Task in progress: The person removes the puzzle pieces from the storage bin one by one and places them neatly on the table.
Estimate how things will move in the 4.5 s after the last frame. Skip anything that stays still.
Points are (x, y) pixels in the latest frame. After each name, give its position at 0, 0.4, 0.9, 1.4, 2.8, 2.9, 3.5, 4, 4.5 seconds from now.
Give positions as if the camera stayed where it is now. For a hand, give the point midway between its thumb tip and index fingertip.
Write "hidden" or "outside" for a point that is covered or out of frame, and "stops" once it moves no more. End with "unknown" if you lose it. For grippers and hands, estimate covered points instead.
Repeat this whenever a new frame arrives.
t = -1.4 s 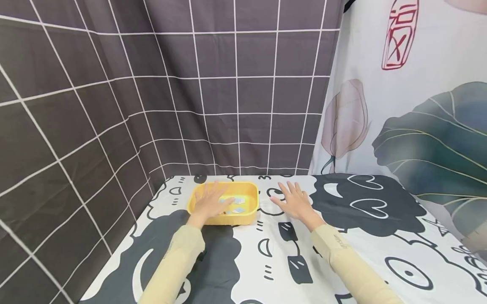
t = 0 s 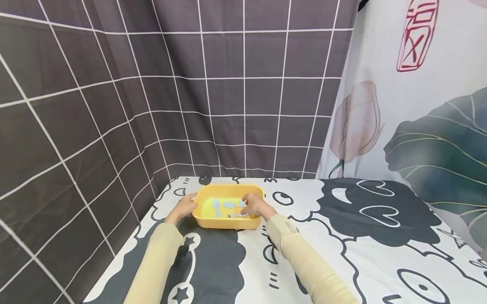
light blue puzzle piece: (243, 215) (242, 215) (241, 215) (240, 215) (239, 203) (240, 202) (272, 202) (279, 218) (279, 221)
right hand: (244, 208) (243, 211) (243, 213) (247, 216) (243, 207) (244, 205) (278, 204) (282, 221) (283, 225)

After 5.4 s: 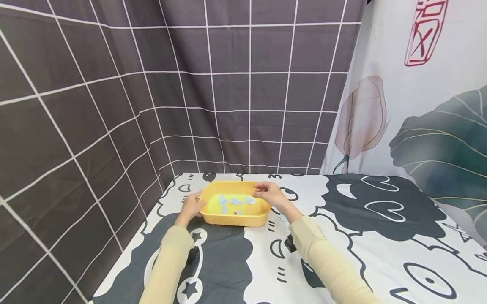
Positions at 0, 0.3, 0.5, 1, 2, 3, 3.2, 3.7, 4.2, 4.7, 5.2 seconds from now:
light blue puzzle piece with red mark: (238, 213) (238, 213) (238, 213) (239, 213) (238, 213) (246, 200) (255, 198) (285, 200) (299, 211) (300, 216) (301, 215)
right hand: (257, 192) (241, 199) (239, 204) (241, 215) (241, 218) (246, 203) (256, 201) (285, 200) (301, 213) (305, 218) (304, 216)

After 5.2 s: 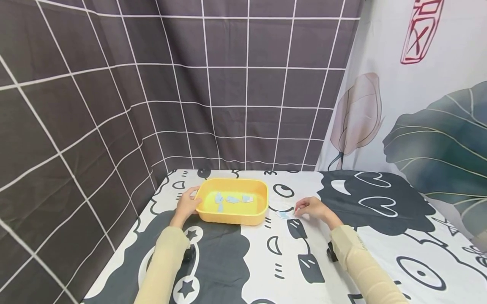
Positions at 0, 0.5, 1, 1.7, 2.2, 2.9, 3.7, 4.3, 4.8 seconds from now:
light blue puzzle piece: (221, 208) (221, 208) (221, 208) (221, 208) (221, 209) (222, 206) (238, 195) (264, 193) (294, 198)
right hand: (300, 212) (276, 191) (240, 198) (222, 208) (222, 210) (223, 208) (239, 196) (267, 193) (297, 199)

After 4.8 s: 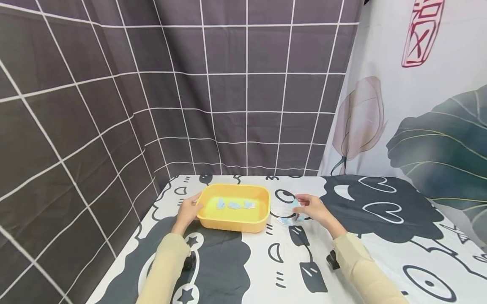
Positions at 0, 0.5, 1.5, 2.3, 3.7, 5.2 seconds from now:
light blue puzzle piece: (295, 203) (308, 214) (311, 219) stops
light blue puzzle piece: (249, 204) (249, 204) (249, 204) (249, 204) (248, 207) (239, 203)
right hand: (298, 205) (314, 215) (305, 206) (252, 197) (247, 204) (242, 206)

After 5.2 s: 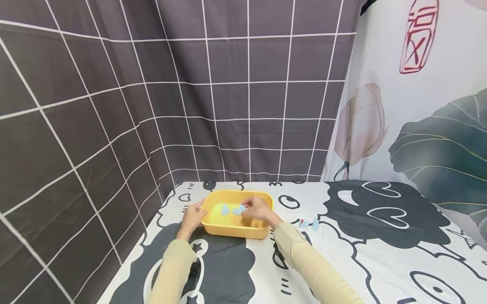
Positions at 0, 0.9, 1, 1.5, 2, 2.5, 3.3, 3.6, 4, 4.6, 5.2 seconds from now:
light blue puzzle piece: (243, 209) (265, 201) (270, 202) (302, 206) (319, 217) (325, 224) stops
right hand: (246, 212) (268, 204) (273, 204) (306, 209) (325, 220) (334, 226) (300, 210) (274, 204) (249, 210) (243, 211) (240, 216)

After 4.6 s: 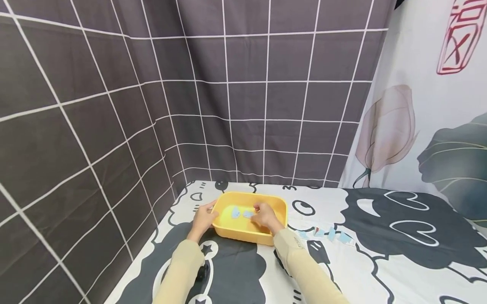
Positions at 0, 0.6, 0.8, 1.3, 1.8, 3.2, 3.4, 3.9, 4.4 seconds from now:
light blue puzzle piece: (248, 215) (247, 216) (247, 216) (248, 215) (247, 217) (259, 205) (269, 204) (305, 209) (341, 217)
right hand: (255, 215) (251, 220) (252, 220) (253, 219) (251, 220) (265, 209) (276, 208) (312, 213) (348, 223)

